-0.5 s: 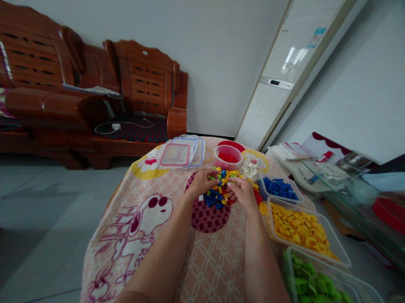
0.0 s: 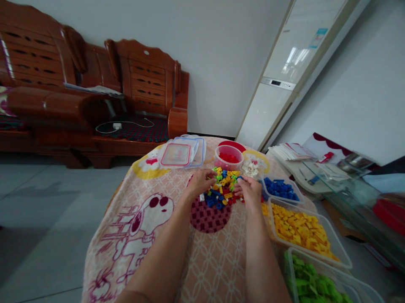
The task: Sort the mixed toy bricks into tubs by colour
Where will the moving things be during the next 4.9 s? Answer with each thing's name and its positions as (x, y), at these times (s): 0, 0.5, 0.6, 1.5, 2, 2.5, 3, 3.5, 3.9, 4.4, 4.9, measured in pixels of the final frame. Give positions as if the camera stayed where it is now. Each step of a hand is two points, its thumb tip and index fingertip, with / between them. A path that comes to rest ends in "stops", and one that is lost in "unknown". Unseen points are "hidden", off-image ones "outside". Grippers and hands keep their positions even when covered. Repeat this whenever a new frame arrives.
long blue toy brick: hidden hidden hidden (217, 187) (245, 176) hidden hidden hidden hidden hidden hidden
blue toy brick: hidden hidden hidden hidden hidden hidden hidden (222, 195) (232, 188) hidden hidden
left hand: (214, 180)/(217, 176) (202, 179)/(203, 181) stops

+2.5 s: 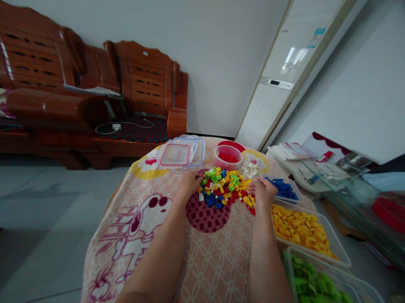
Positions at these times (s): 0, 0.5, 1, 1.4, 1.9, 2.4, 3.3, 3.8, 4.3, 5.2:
blue toy brick: hidden hidden (221, 195) (231, 188) hidden hidden hidden hidden hidden hidden
right hand: (255, 179)/(255, 177) (222, 196)/(221, 198) (220, 199)/(221, 200) (231, 187)/(231, 185) (264, 181)/(268, 178) (225, 201)/(223, 199) (230, 189)/(230, 185) (268, 182)/(273, 178) (222, 188)/(221, 188) (214, 199)/(214, 196)

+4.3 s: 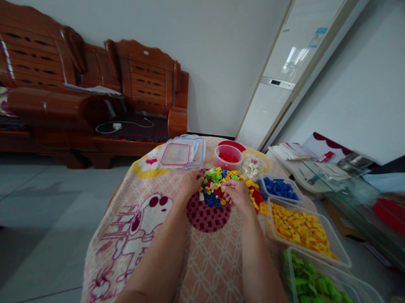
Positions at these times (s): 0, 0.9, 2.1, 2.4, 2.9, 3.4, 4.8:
blue toy brick: hidden hidden hidden (212, 195) (212, 195) (225, 185) hidden
right hand: (222, 187)/(222, 188) (214, 198)/(214, 196) (218, 187)/(216, 192) (212, 194)/(213, 195) (212, 196)/(213, 197) (223, 184)/(225, 186) (214, 205)/(212, 203)

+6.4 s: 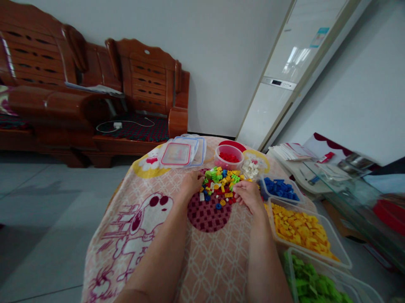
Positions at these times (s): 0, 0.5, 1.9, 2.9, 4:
left hand: (203, 178)/(204, 178) (203, 178)/(205, 179) (203, 178)/(204, 178) (210, 183)/(214, 183) (205, 180)/(208, 181)
right hand: (233, 188)/(233, 189) (217, 210)/(217, 208) (220, 192)/(222, 190) (225, 184)/(222, 185) (212, 197)/(209, 196)

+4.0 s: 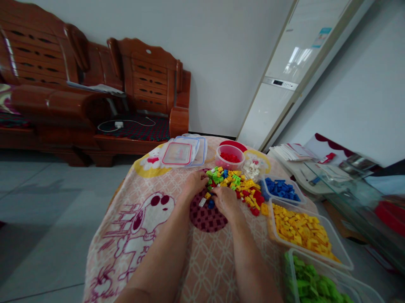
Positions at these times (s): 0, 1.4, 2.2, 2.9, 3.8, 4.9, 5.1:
right hand: (213, 197)/(210, 196) (231, 185)/(229, 187) (214, 198)/(216, 206) (271, 183)/(271, 181) (213, 204)/(212, 203) (248, 181)/(250, 179) (270, 183)/(276, 180)

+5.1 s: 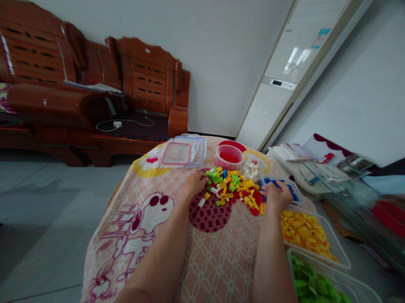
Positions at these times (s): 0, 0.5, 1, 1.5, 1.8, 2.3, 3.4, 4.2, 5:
small white toy brick: (214, 190) (214, 190) (213, 190) (232, 179) hidden hidden hidden hidden hidden
white rectangular toy brick: (202, 202) (202, 202) (202, 202) (202, 202) (202, 202) (202, 202) (210, 195) hidden hidden
right hand: (269, 183)/(275, 180) (240, 180)/(237, 181) (215, 191)/(216, 194) (233, 180)/(232, 181) (253, 178)/(255, 177) (231, 181)/(230, 182) (209, 197)/(210, 199) (256, 177)/(257, 175) (223, 189)/(219, 190)

